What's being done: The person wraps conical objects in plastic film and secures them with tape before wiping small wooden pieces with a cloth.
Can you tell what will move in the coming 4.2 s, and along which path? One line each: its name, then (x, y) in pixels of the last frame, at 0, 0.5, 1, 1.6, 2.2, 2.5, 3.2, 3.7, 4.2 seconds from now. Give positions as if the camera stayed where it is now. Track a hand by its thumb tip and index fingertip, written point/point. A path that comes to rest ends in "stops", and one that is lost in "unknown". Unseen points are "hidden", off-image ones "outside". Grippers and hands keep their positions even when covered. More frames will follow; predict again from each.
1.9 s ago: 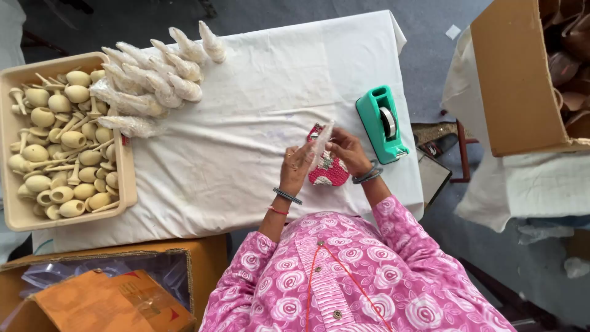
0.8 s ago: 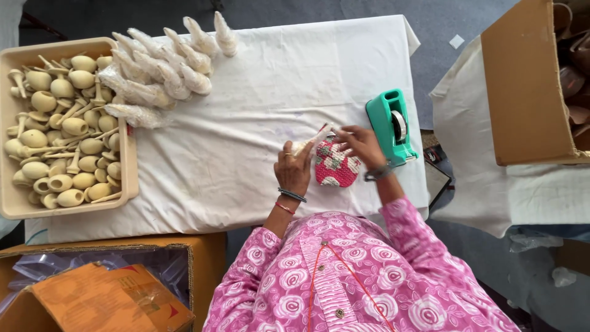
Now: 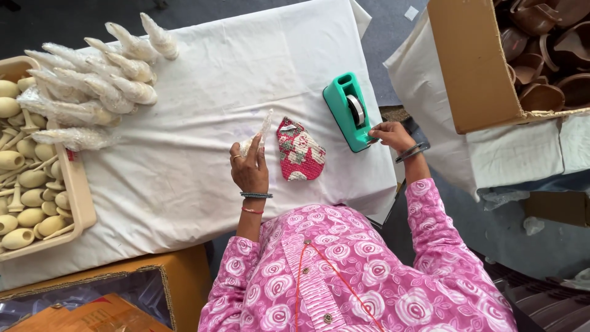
bubble-wrapped conical wooden piece: (255, 139) (254, 140) (261, 139) (276, 143) (275, 145) (279, 143) (277, 143) (276, 141) (271, 143)
left hand: (262, 148)/(258, 134) (261, 148)/(257, 135) (267, 148)/(263, 136) (280, 151)/(279, 138) (271, 154)/(280, 135) (281, 152)/(283, 138) (279, 150)/(276, 137) (280, 154)/(280, 138) (266, 148)/(266, 133)
right hand: (371, 132)/(371, 134) (380, 139)/(380, 143) (376, 146)/(376, 146) (302, 134)/(301, 134) (285, 130)/(298, 127) (286, 131)/(302, 122) (310, 128)/(323, 109) (286, 127)/(299, 90) (318, 120)/(321, 113)

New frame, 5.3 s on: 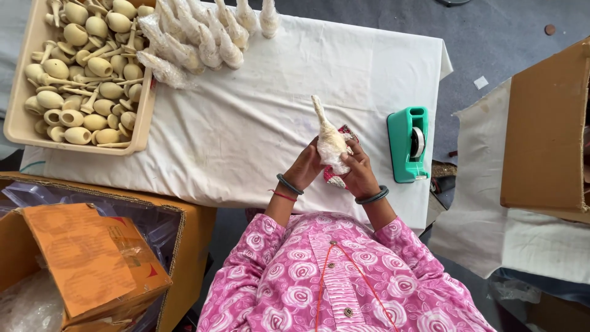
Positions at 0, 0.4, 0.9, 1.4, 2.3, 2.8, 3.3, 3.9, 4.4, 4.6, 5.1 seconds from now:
bubble-wrapped conical wooden piece: (330, 141) (331, 142) (324, 140) (328, 138) (317, 143) (319, 143) (317, 143) (324, 142) (325, 146) (325, 143) (331, 143)
left hand: (311, 144)/(330, 132) (329, 157)/(333, 137) (327, 147)/(322, 137) (328, 147)/(328, 135) (314, 150)/(325, 129) (326, 158)/(322, 135) (323, 157)/(320, 135) (324, 156)/(324, 137) (320, 147)/(324, 139) (320, 145)/(320, 135) (329, 153)/(324, 137)
right hand: (344, 156)/(343, 139) (350, 155)/(340, 141) (336, 156)/(343, 139) (346, 148)/(345, 141) (331, 167)/(334, 141) (333, 167)/(336, 150) (335, 163)/(335, 151) (342, 161)/(342, 149) (349, 160)/(345, 151) (351, 156)/(353, 139) (349, 152)/(347, 152)

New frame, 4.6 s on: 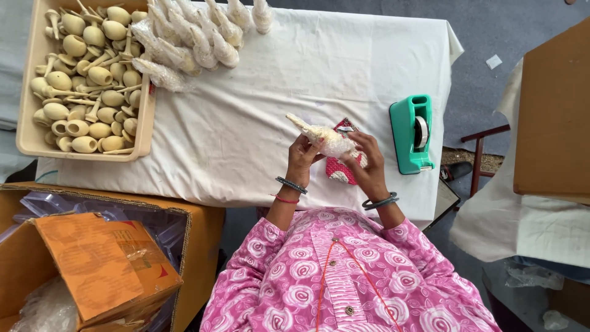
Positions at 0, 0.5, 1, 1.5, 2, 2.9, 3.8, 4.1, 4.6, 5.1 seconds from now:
bubble-wrapped conical wooden piece: (324, 138) (331, 138) (328, 135) (324, 141) (321, 144) (317, 147) (315, 147) (321, 151) (321, 150) (318, 145)
left hand: (321, 140)/(320, 130) (330, 149)/(324, 132) (329, 154)/(328, 133) (325, 156)/(326, 135) (313, 147)/(319, 127) (322, 161)/(317, 132) (314, 139)/(311, 136) (316, 141)/(320, 140) (311, 139)/(313, 139) (326, 146)/(324, 137)
right hand: (351, 150)/(353, 132) (351, 146)/(348, 145) (342, 151)/(350, 131) (339, 160)/(342, 152) (332, 164)/(328, 148) (336, 164)/(337, 149) (340, 161)/(341, 153) (351, 144)/(349, 135) (327, 172)/(350, 128) (343, 144)/(345, 140)

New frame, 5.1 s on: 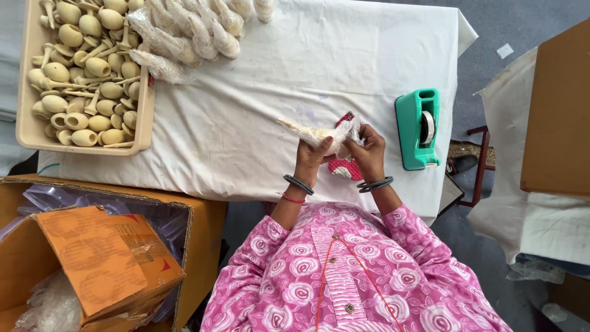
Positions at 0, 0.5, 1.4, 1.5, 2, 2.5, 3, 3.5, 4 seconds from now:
bubble-wrapped conical wooden piece: (321, 137) (317, 137) (311, 140) (310, 142) (311, 134) (330, 130) (319, 126) stops
left hand: (329, 139)/(327, 128) (318, 134)/(316, 127) (321, 136)/(318, 135) (319, 136)/(319, 139) (325, 140)/(319, 129) (311, 131)/(315, 115) (333, 136)/(327, 117) (331, 139)/(314, 107) (331, 137)/(326, 120)
right hand: (347, 136)/(349, 132) (343, 146)/(343, 131) (335, 156)/(332, 151) (335, 158)/(331, 152) (342, 136)/(342, 120) (354, 136)/(343, 127) (344, 137)/(344, 126) (332, 146)/(337, 128) (329, 147)/(338, 125)

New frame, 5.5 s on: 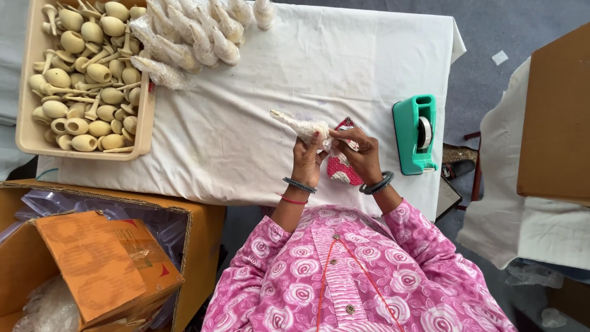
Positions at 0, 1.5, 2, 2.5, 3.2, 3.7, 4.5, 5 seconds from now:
bubble-wrapped conical wooden piece: (308, 130) (319, 109) (322, 108) (328, 109) (323, 110) (328, 114) (330, 123) (326, 122)
left hand: (317, 135)/(316, 126) (319, 121)/(316, 109) (322, 120)/(319, 107) (329, 120)/(327, 109) (324, 121)/(322, 110) (332, 124)/(327, 117) (338, 136)/(326, 119) (339, 135)/(324, 123)
right hand: (336, 142)/(333, 130) (473, 159)/(475, 155) (451, 151)/(449, 151) (456, 156)/(456, 158) (441, 168)/(439, 171) (386, 141)/(384, 138) (362, 124)/(358, 130) (349, 126)/(350, 135)

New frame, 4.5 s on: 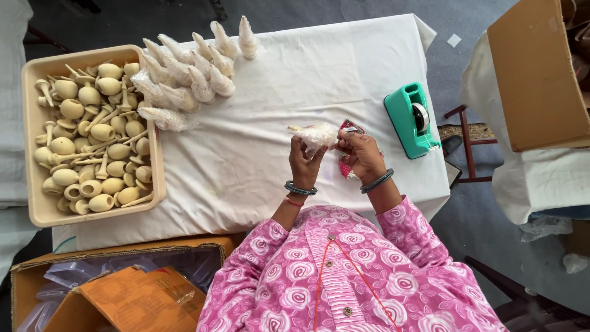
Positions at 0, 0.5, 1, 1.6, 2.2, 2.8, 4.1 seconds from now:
bubble-wrapped conical wooden piece: (315, 136) (311, 135) (304, 135) (306, 129) (314, 128) (322, 126) (314, 126)
left hand: (325, 146)/(311, 133) (326, 145)/(310, 137) (318, 141)/(304, 138) (312, 137)/(305, 134) (307, 136)/(311, 129) (329, 145)/(323, 127) (323, 144)/(307, 124)
right hand: (344, 131)/(343, 136) (333, 135)/(336, 143) (323, 142)/(327, 143) (327, 148)/(338, 137) (322, 148)/(330, 124) (333, 147)/(329, 133) (431, 140)/(430, 140)

